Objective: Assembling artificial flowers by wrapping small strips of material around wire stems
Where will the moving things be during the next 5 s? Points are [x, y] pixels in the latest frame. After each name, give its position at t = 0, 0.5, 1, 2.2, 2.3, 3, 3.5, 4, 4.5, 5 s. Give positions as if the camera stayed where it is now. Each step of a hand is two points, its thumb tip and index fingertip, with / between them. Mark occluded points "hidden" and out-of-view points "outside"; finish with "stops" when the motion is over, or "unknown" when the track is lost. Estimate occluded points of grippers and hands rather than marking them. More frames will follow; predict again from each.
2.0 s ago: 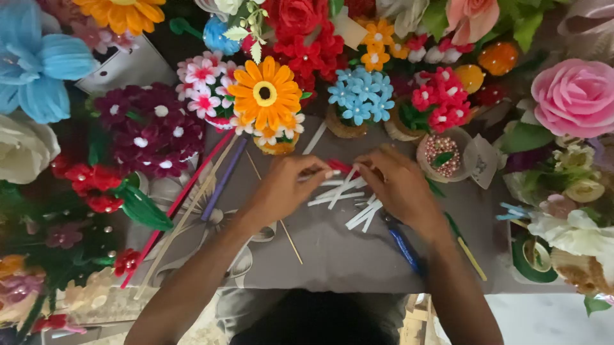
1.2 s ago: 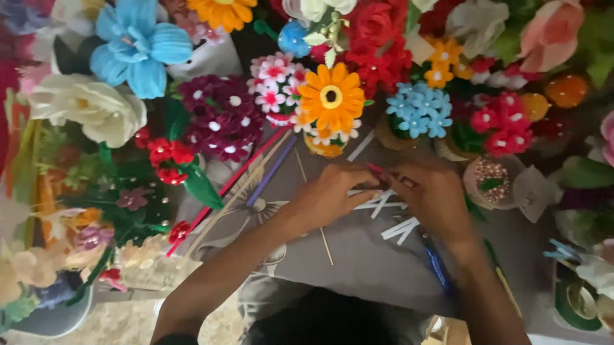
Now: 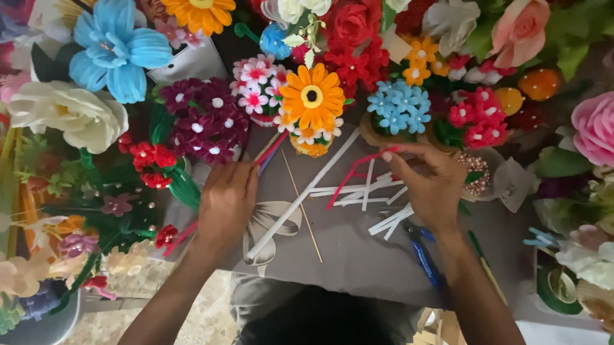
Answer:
long red pipe cleaner: [230, 187] [249, 186] [328, 240] [366, 240] [369, 236] [360, 229] [361, 231] [359, 232] [359, 233] [362, 226]
short red pipe cleaner piece: [357, 164] [362, 166] [374, 179] [395, 188] [395, 191] [395, 193] [395, 195] [396, 196] [399, 198] [408, 190]
left hand: [257, 169]/[254, 170] [248, 199]/[247, 190] [353, 216]/[353, 214] [387, 222]/[387, 220] [396, 209]/[399, 205] [384, 203]/[386, 200] [386, 204]/[388, 202] [386, 208]/[388, 203] [389, 208]/[391, 205] [378, 208]/[383, 202]
right hand: [387, 154]/[389, 147] [413, 141]/[405, 141] [383, 179]/[376, 180] [391, 184]/[388, 186] [390, 189]/[384, 191] [392, 181]/[392, 180] [393, 186]/[393, 185] [393, 189]/[391, 189] [402, 183]/[395, 189] [424, 173]/[415, 173]

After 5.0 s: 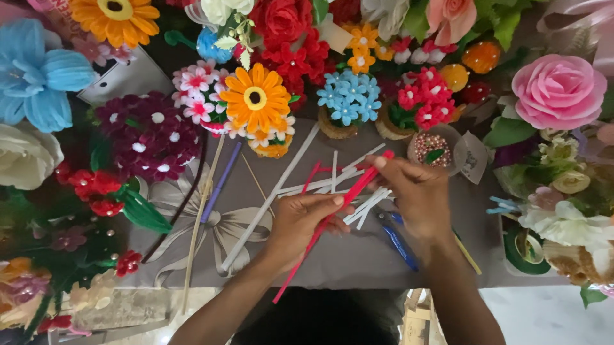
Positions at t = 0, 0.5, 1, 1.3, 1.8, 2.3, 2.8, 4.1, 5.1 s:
long red pipe cleaner: [324, 223] [327, 221] [327, 220] [323, 222] [305, 219] [315, 220] [327, 208] [327, 208] [296, 243]
short red pipe cleaner piece: [366, 179] [365, 177] [363, 179] [362, 181] [349, 176] stops
blue-handled wire cutters: [398, 233] [398, 233] [398, 233] [398, 233] [398, 233] [394, 228] [387, 229] [378, 217] [376, 226]
left hand: [341, 201]/[348, 194] [341, 205]/[344, 201] [342, 207]/[344, 206] [340, 208]/[342, 207] [319, 205]/[321, 203] [330, 205]/[335, 205] [335, 201]/[340, 201] [342, 197]/[346, 198] [322, 188]/[332, 180]
right hand: [380, 160]/[372, 161] [384, 156]/[376, 155] [380, 157]/[372, 162] [376, 161]/[369, 166] [370, 179]/[375, 164] [395, 253]/[412, 218] [396, 254]/[396, 215] [378, 231]/[371, 221] [370, 238]/[373, 207]

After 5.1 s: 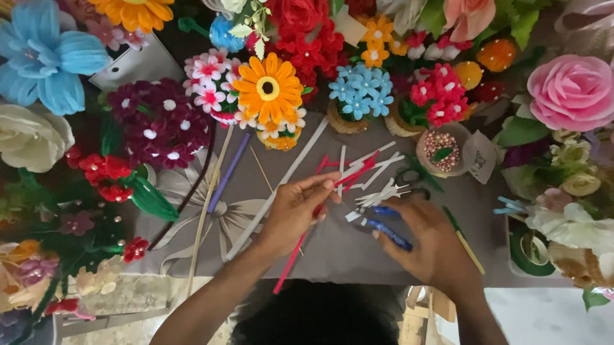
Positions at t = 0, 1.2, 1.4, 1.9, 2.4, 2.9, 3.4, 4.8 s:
long red pipe cleaner: [303, 238] [357, 221] [354, 211] [355, 211] [355, 211] [351, 207] [355, 227] [359, 198]
blue-handled wire cutters: [386, 223] [365, 240] stops
left hand: [331, 184]/[341, 176] [358, 172]/[364, 170] [365, 176]/[369, 170] [366, 178]/[373, 173] [365, 181]/[373, 179] [358, 177]/[366, 179] [370, 208]/[376, 218] [350, 209]/[365, 196]
right hand: [377, 236]/[382, 205] [372, 199]/[367, 201] [354, 210]/[350, 211] [358, 205]/[350, 212] [357, 210]/[350, 212] [359, 206]/[352, 206] [376, 206]/[371, 198] [389, 190]/[381, 187]

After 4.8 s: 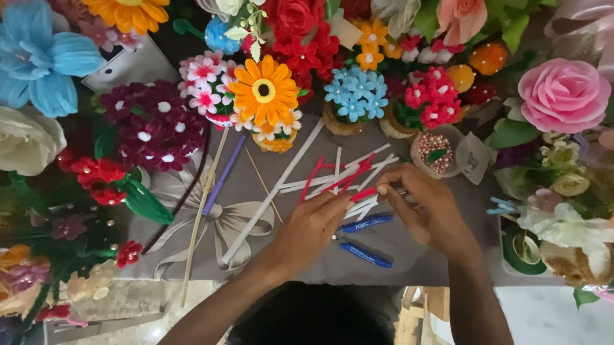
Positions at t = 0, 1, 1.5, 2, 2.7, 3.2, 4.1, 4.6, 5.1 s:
long red pipe cleaner: [355, 198] [353, 193] [356, 192] [353, 187] [323, 206] [315, 202] [333, 195] [333, 196] [330, 200]
blue-handled wire cutters: [362, 239] [362, 239] [362, 239] [362, 239] [361, 239] [368, 243] [372, 222] [375, 223] [376, 223]
left hand: [346, 209]/[361, 196] [332, 213]/[347, 200] [327, 209]/[341, 200] [333, 191]/[340, 193] [321, 185]/[322, 180] [325, 188]/[326, 176] [346, 191]/[348, 185] stops
right hand: [384, 190]/[376, 187] [389, 177]/[384, 181] [390, 179]/[389, 175] [395, 191]/[396, 186] [362, 259]/[374, 215] [370, 267]/[376, 225] [387, 219]/[354, 236] [386, 215]/[361, 232] [389, 215]/[365, 239]

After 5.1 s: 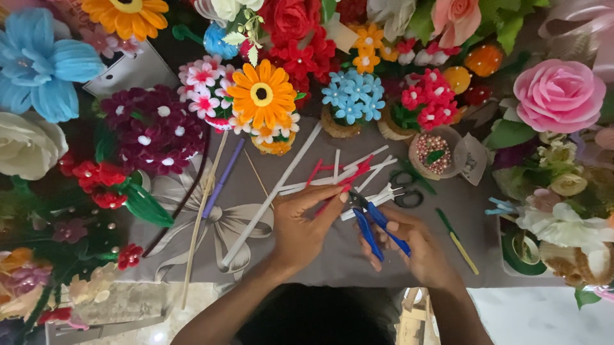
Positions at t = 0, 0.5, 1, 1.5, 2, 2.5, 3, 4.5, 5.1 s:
long red pipe cleaner: [328, 201] [326, 203] [313, 206] [337, 194] [325, 199] [324, 205] [328, 203] [320, 207] [321, 207]
blue-handled wire cutters: [373, 223] [374, 230] [398, 235] [392, 242] stops
left hand: [345, 195]/[345, 185] [340, 197]/[344, 192] [325, 191]/[327, 182] [349, 201]/[341, 186] [336, 193]/[338, 187] [342, 201]/[342, 193] [342, 211]/[342, 197] [328, 217]/[326, 197] [321, 217]/[317, 202]
right hand: [387, 215]/[363, 239] [385, 223]/[357, 236] [397, 255]/[404, 215] [355, 207]/[360, 188] [349, 187]/[346, 184] [351, 197]/[352, 199] [350, 204]/[347, 199] [343, 210]/[339, 206] [345, 210]/[337, 203]

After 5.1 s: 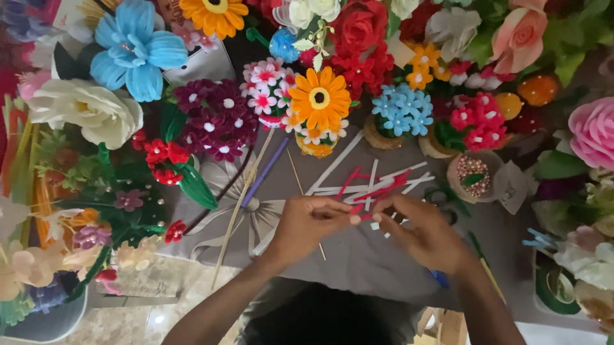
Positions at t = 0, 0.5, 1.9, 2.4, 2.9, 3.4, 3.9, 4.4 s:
left hand: [356, 223]/[353, 208] [366, 211]/[368, 207] [259, 224]/[254, 207] [228, 212]/[233, 214] [245, 210]/[242, 204] [327, 226]/[323, 217] [348, 197]/[337, 198] [353, 194]/[352, 190]
right hand: [380, 219]/[373, 211] [380, 214]/[373, 201] [389, 207]/[383, 199] [388, 208]/[381, 200] [406, 230]/[399, 212] [399, 224]/[398, 219] [389, 207]/[388, 202] [373, 196]/[377, 180]

